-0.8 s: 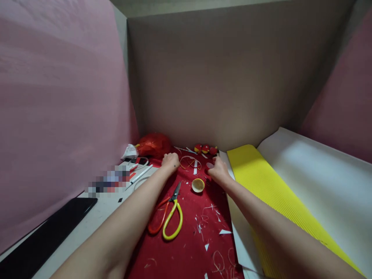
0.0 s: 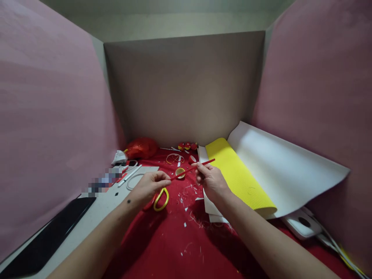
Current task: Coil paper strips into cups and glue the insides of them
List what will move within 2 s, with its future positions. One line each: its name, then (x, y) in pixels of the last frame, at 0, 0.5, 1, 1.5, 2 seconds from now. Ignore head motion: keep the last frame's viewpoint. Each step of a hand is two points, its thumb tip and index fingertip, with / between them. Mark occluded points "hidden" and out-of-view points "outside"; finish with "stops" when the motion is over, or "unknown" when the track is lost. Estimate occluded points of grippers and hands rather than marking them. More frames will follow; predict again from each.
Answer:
thin red paper strip: (191, 169) (190, 178) (188, 187) (190, 200) (186, 212)
left hand: (174, 183)/(171, 184) (165, 183)/(163, 182) (167, 185)/(168, 184) (175, 185)/(175, 184) (185, 193)/(186, 191)
right hand: (196, 163)/(194, 167) (203, 175)/(204, 178) (202, 177)/(202, 179) (199, 184)/(195, 186) (192, 196)/(190, 192)

